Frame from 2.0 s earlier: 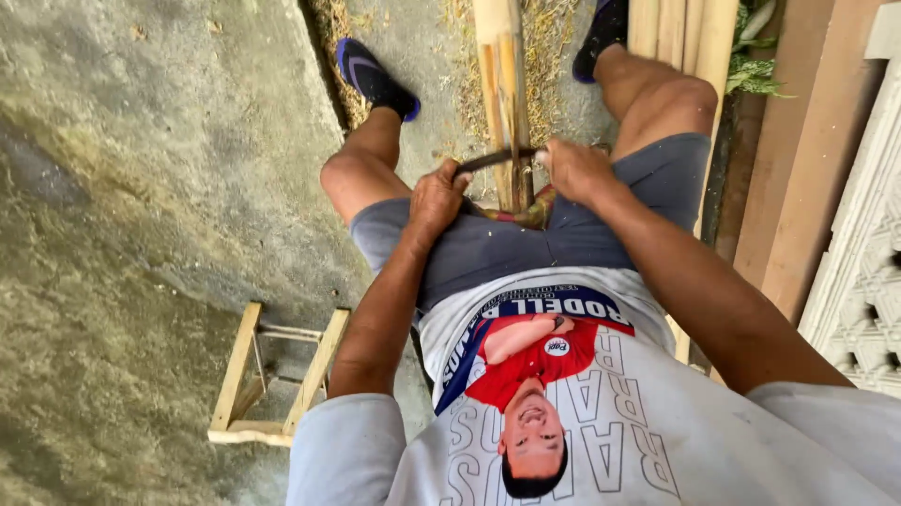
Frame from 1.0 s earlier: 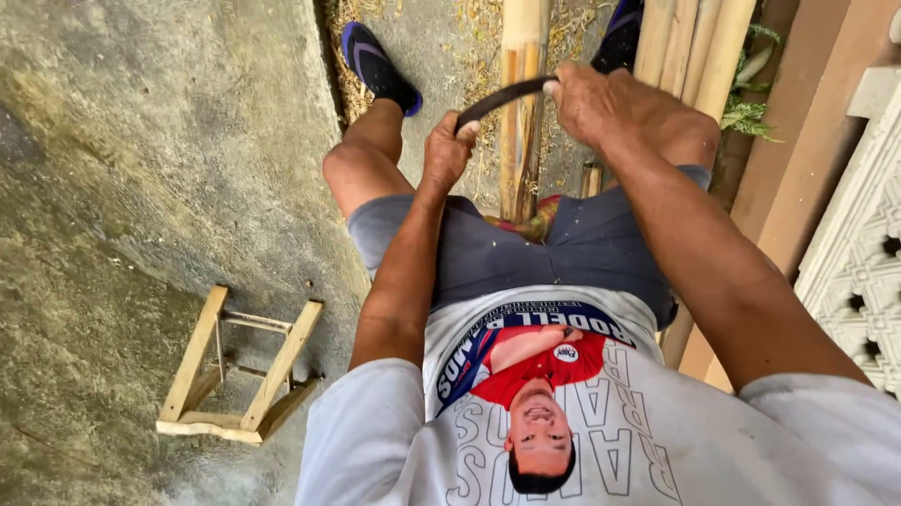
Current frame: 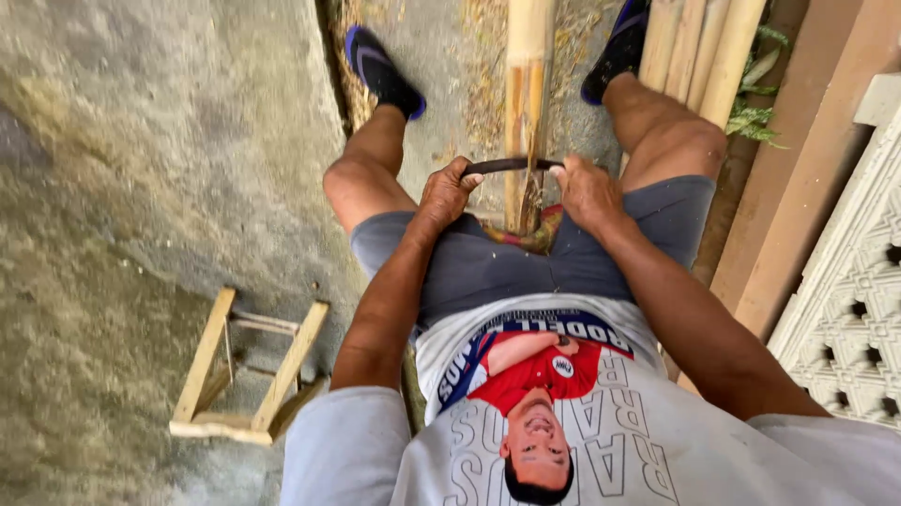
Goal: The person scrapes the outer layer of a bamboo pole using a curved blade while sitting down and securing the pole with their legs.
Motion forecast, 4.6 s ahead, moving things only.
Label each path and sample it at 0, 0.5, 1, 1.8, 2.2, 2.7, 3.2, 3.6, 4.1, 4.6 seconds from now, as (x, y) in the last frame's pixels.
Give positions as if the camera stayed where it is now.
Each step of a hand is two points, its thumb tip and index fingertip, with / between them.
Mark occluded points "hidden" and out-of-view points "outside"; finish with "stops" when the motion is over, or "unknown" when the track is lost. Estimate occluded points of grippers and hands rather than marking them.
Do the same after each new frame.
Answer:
curved dark blade: (505, 164) (508, 120) (506, 163) (511, 120) (509, 114) (506, 140) (507, 116) (504, 154) (500, 165) (506, 190)
left hand: (480, 169)/(470, 170) (484, 142)/(475, 143) (482, 183)/(471, 182) (484, 141)/(471, 144) (481, 136)/(467, 138) (482, 156)/(467, 157) (479, 140)/(466, 139) (480, 167)/(467, 165) (479, 174)/(467, 173) (485, 201)/(475, 199)
right hand: (556, 168)/(565, 171) (560, 106)/(570, 112) (559, 160)/(567, 163) (561, 117)/(565, 128) (560, 110)/(565, 120) (556, 136)/(566, 139) (555, 112)/(569, 111) (550, 153)/(563, 158) (550, 171)/(562, 174) (552, 197)/(565, 199)

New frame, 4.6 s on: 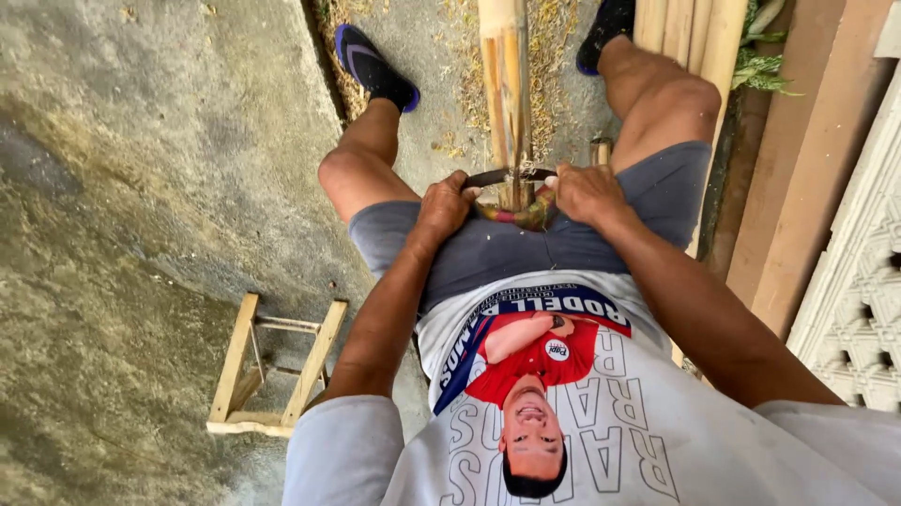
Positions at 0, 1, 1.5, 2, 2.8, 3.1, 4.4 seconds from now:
curved dark blade: (500, 176) (483, 101) (490, 169) (495, 152) (488, 143) (491, 98) (427, 125)
left hand: (478, 187)/(470, 186) (463, 124)/(455, 130) (468, 177)/(462, 182) (471, 166)/(462, 167) (479, 156)/(470, 156) (467, 136)/(462, 142) (414, 171)/(416, 179)
right hand: (548, 179)/(563, 180) (541, 95)/(550, 101) (544, 175)/(554, 178) (549, 157)/(561, 161) (513, 141)/(518, 137) (563, 220)/(561, 216) (522, 156)/(536, 145)

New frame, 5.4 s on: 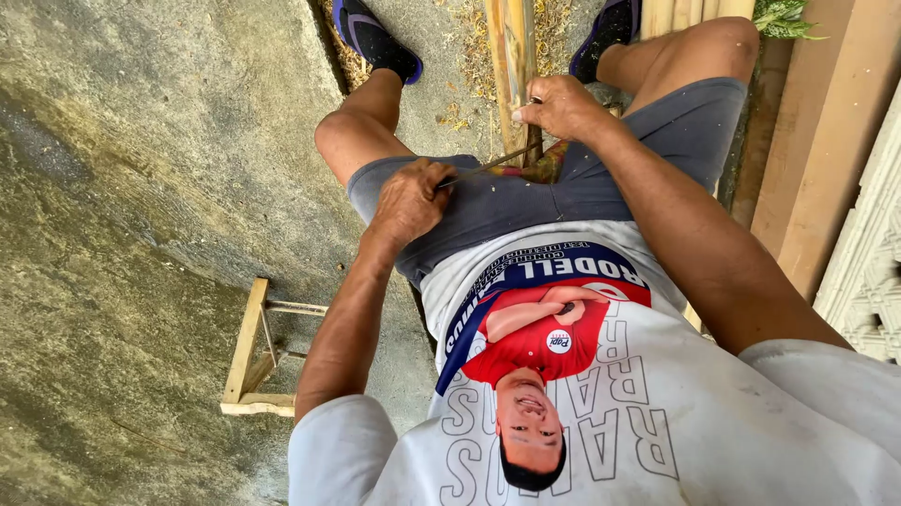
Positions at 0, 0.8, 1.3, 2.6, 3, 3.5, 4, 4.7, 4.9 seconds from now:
curved dark blade: (489, 166) (505, 160) (498, 147) (500, 157) (498, 159) (496, 159) (432, 131) (417, 55) outside
partly scraped bamboo pole: (512, 70) (512, 70) (512, 70) (512, 70) (512, 70) (512, 70) (512, 70) (488, 9) (482, 28)
left hand: (445, 193)/(452, 173) (472, 153)/(470, 145) (468, 150)/(467, 139) (468, 155)/(472, 156) (470, 153)/(474, 156) (474, 153)/(474, 153) (439, 131)/(439, 123) (401, 112)/(402, 117) (414, 47)/(409, 56)
right hand: (516, 117)/(518, 114) (509, 111)/(518, 120) (510, 106)/(511, 108) (508, 113)/(521, 116) (501, 120)/(493, 113) (494, 128)/(485, 121) unknown

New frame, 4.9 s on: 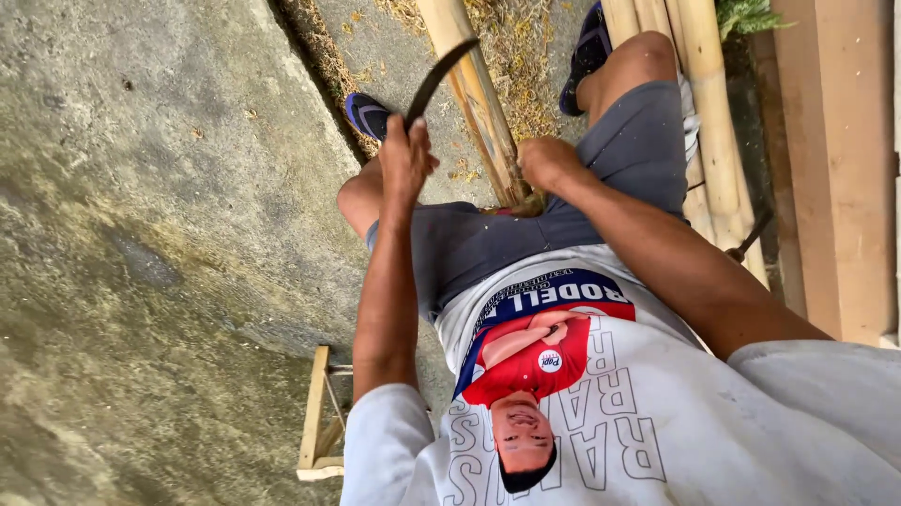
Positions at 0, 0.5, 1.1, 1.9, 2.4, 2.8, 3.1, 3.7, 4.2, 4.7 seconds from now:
curved dark blade: (432, 79) (448, 99) (438, 112) (498, 170) (430, 143) (450, 134) (480, 142) (488, 161) (489, 185) (485, 164)
partly scraped bamboo pole: (476, 96) (498, 114) (498, 114) (498, 114) (508, 95) (493, 73) (484, 60) (478, 51) (498, 109) (503, 125)
left hand: (421, 124)/(419, 130) (430, 132)/(426, 136) (424, 153)/(422, 156) (471, 190)/(466, 194) (460, 177)/(452, 170) (472, 165)/(470, 163) (491, 166)/(492, 168) (496, 181)/(500, 181) (500, 200)/(505, 199) (496, 197)/(494, 196)
right hand: (525, 168)/(526, 162) (698, 291)/(700, 287) (668, 298)/(664, 296) (747, 139)/(745, 129) (529, 182)/(550, 137) (521, 188)/(546, 143) (506, 188)/(540, 141) (502, 202)/(534, 145) (514, 220)/(524, 169) (512, 208)/(529, 153)

